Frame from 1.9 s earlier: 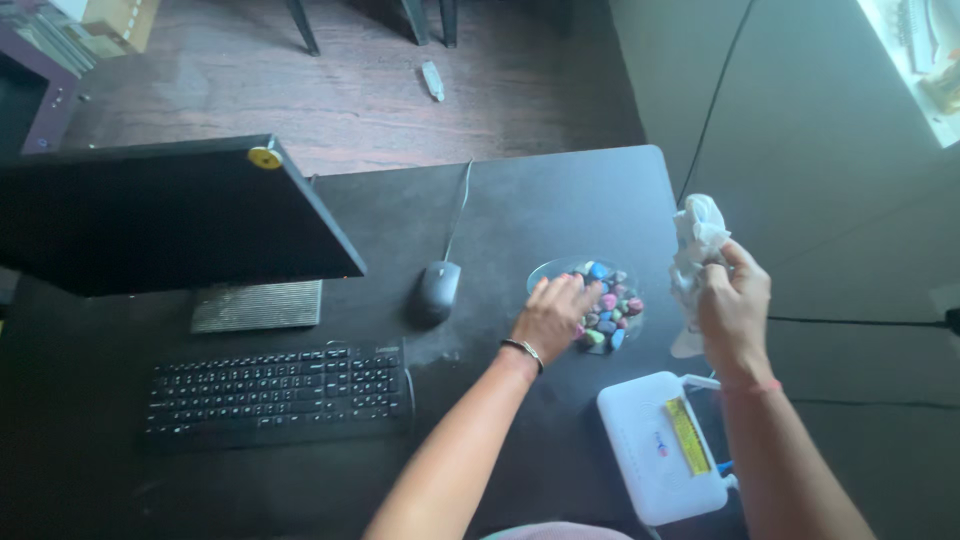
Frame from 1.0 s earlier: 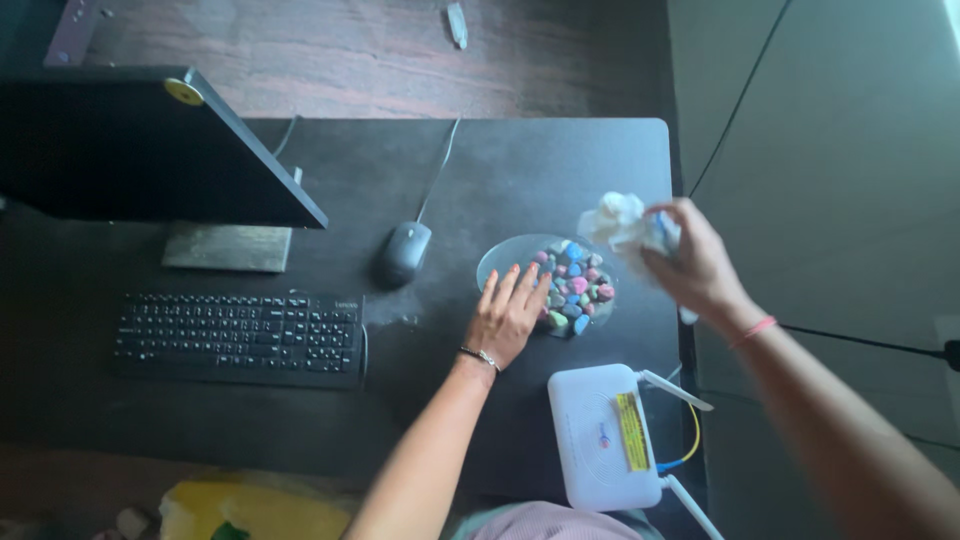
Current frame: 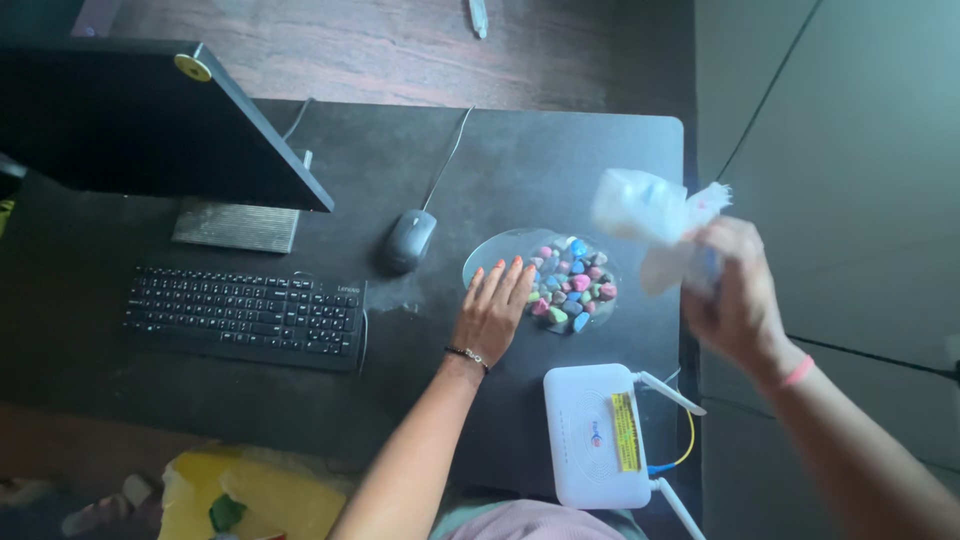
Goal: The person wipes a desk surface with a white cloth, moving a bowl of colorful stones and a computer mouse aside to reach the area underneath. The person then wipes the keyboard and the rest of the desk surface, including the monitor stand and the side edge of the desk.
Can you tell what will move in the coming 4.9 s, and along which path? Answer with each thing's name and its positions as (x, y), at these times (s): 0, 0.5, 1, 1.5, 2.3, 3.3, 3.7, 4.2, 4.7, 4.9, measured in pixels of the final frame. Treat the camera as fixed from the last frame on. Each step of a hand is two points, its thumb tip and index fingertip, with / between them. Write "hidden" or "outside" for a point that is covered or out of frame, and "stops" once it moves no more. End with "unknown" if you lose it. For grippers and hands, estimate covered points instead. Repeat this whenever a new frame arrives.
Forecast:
white cloth: (660, 222) (638, 316) (641, 322) (696, 268) (633, 283) (642, 310) (636, 305) (646, 307) (677, 316) (681, 318)
glass bowl of colorful stones: (570, 285) (570, 285) (570, 285) (570, 285) (570, 285) (562, 286) (563, 287) (571, 295) (602, 301) (608, 302)
round clear glass lid: (514, 267) (523, 266) (530, 269) (562, 268) (566, 278) (564, 285) (564, 284) (572, 291) (604, 298) (610, 299)
left hand: (520, 295)/(529, 265) (529, 297)/(538, 267) (537, 300)/(548, 270) (571, 301)/(585, 271) (555, 332)/(579, 303) (526, 293)/(511, 272) (527, 291)/(508, 280) (535, 294)/(516, 286) (569, 293)/(551, 283) (572, 292)/(555, 283)
right hand: (686, 291)/(666, 271) (641, 336)/(604, 311) (652, 337)/(619, 313) (729, 291)/(710, 250) (662, 276)/(650, 261) (627, 280)/(613, 259) (624, 270)/(608, 262) (632, 269)/(620, 277) (670, 275)/(663, 294) (674, 279)/(667, 298)

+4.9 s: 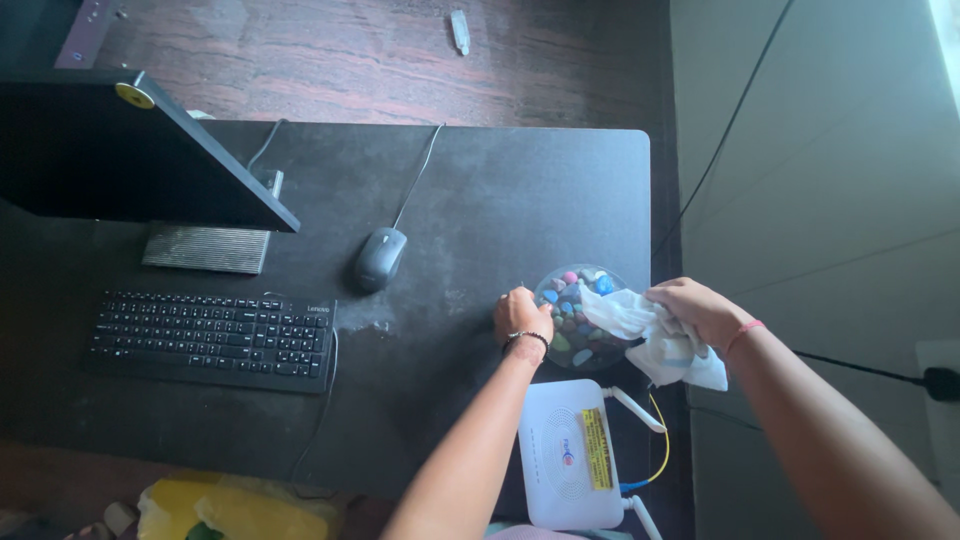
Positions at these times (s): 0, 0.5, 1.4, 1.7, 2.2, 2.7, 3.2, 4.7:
white cloth: (655, 333) (656, 340) (444, 280) (397, 320) (439, 282) (410, 288) (399, 314) (343, 291)
black wired computer mouse: (378, 258) (378, 258) (363, 254) (359, 257) (343, 264) (317, 256) (312, 246) (298, 217)
left hand: (548, 308)/(531, 298) (548, 303)/(530, 293) (381, 281)/(354, 254) (389, 286)/(356, 255) (368, 287)/(344, 255) (345, 272)/(320, 244) (341, 263)/(315, 236) (335, 245)/(303, 208)
right hand: (647, 294)/(641, 313) (648, 298)/(644, 303) (444, 255)/(458, 237) (378, 348)/(380, 309) (428, 320)/(407, 300) (402, 333)/(376, 308) (402, 350)/(364, 329) (384, 307)/(372, 289)

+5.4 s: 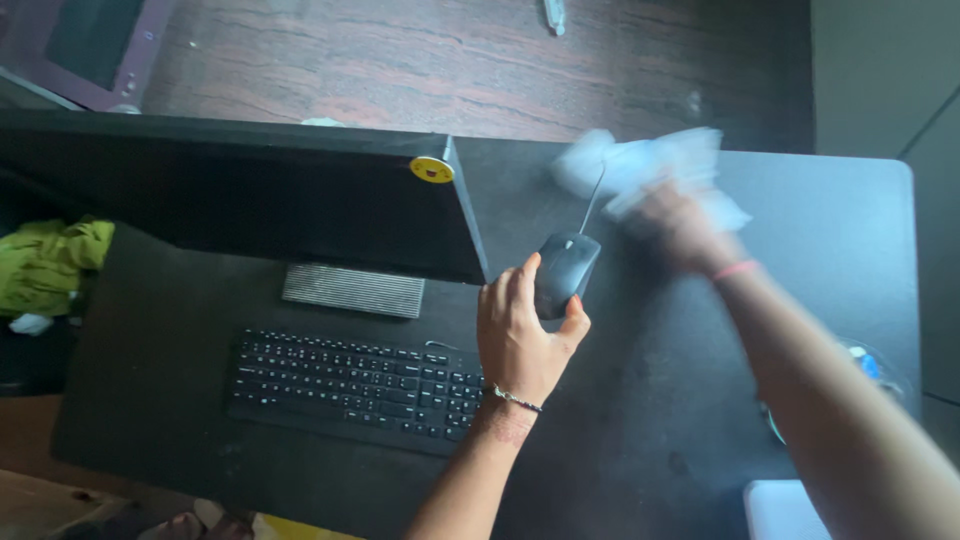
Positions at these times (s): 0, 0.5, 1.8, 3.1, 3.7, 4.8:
white cloth: (653, 177) (635, 202) (613, 236) (903, 169) (850, 206) (917, 197)
black wired computer mouse: (564, 273) (566, 272) (554, 303) (711, 287) (780, 253) (791, 258)
left hand: (572, 299)/(536, 255) (576, 296)/(540, 251) (560, 318)/(523, 277) (706, 310)/(663, 272) (785, 281)/(726, 234) (731, 386)/(723, 269)
right hand: (662, 234)/(634, 205) (646, 262)/(622, 245) (622, 281)/(601, 263) (820, 213)/(812, 174) (849, 271)/(808, 224) (909, 263)/(872, 208)

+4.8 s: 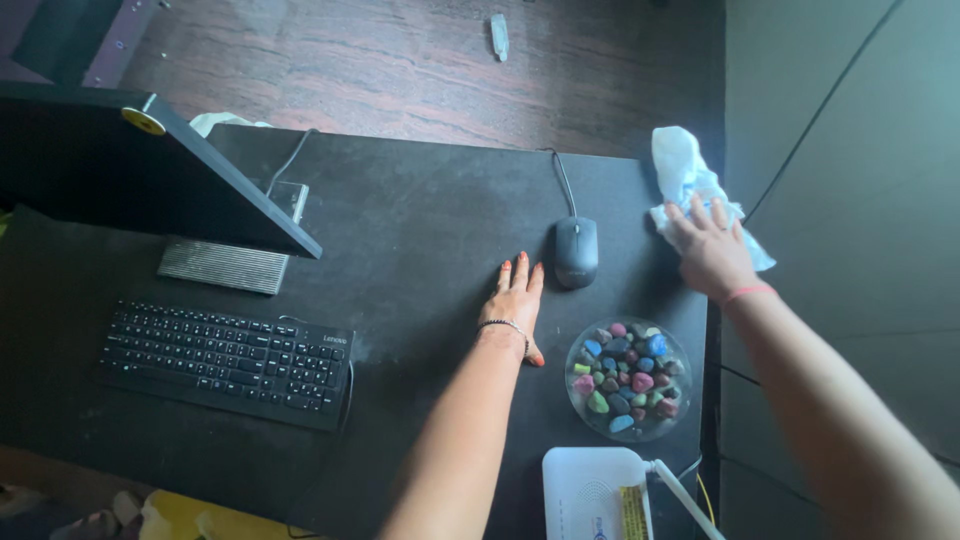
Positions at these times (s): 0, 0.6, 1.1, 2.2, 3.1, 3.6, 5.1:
white cloth: (698, 202) (642, 224) (621, 194) (663, 180) (659, 205) (680, 204) (501, 244)
left hand: (535, 366)/(538, 261) (529, 368)/(531, 259) (531, 359)/(534, 260) (532, 304)/(533, 264) (520, 354)/(522, 255) (533, 355)/(522, 274) (414, 365)/(443, 284)
right hand: (696, 262)/(666, 212) (663, 270)/(621, 234) (637, 242)/(597, 202) (663, 232)/(623, 192) (674, 256)/(623, 235) (685, 259)/(643, 234) (518, 292)/(483, 256)

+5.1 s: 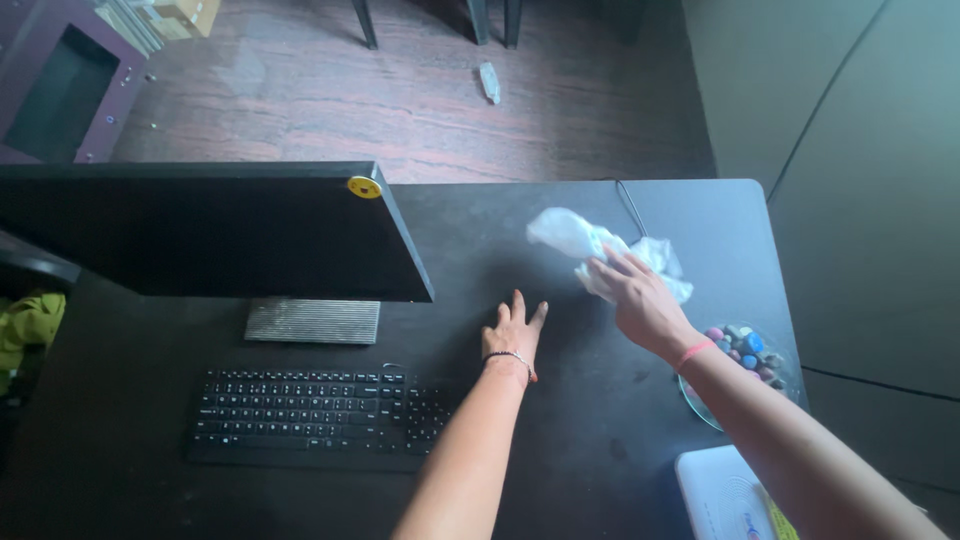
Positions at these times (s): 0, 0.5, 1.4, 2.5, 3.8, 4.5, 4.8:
white cloth: (612, 255) (690, 238) (563, 283) (609, 235) (545, 275) (632, 211) (512, 250)
left hand: (529, 384)/(544, 301) (528, 383)/(541, 301) (492, 389)/(515, 304) (496, 387)/(507, 296) (498, 375)/(496, 288) stops
right hand: (634, 299)/(596, 268) (692, 278)/(671, 250) (558, 331)/(542, 302) (579, 290)/(569, 255) (543, 321)/(528, 284) (592, 255)/(587, 224) (522, 294)/(503, 265)

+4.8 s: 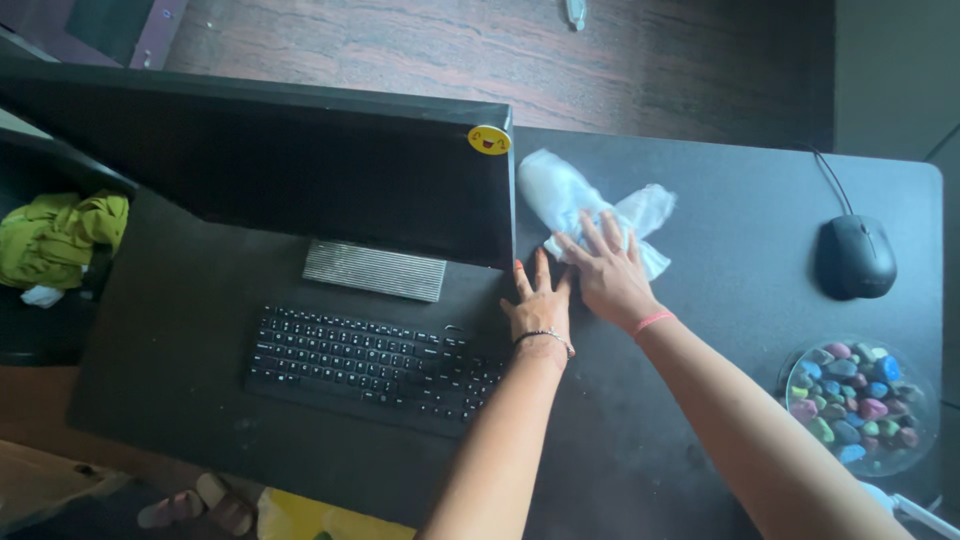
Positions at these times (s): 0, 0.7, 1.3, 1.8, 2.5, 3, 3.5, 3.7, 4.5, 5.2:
white cloth: (593, 218) (578, 201) (580, 182) (564, 192) (697, 234) (695, 310) (659, 434) (649, 449) (653, 443) (678, 463)
left hand: (565, 355)/(576, 263) (561, 343)/(575, 267) (561, 361)/(576, 264) (561, 344)/(572, 260) (572, 351)/(539, 283) (586, 397)/(588, 351) (575, 429)/(573, 389) (587, 443)/(584, 405) (557, 470)/(569, 449) (540, 472)/(554, 451)
right hand: (598, 269)/(581, 234) (562, 244)/(550, 211) (558, 230)/(549, 193) (545, 243)/(528, 213) (656, 296)/(638, 255) (663, 384)/(640, 331) (706, 419)/(682, 382) (715, 407)/(722, 368) (612, 472)/(629, 417) (628, 488)/(635, 432)

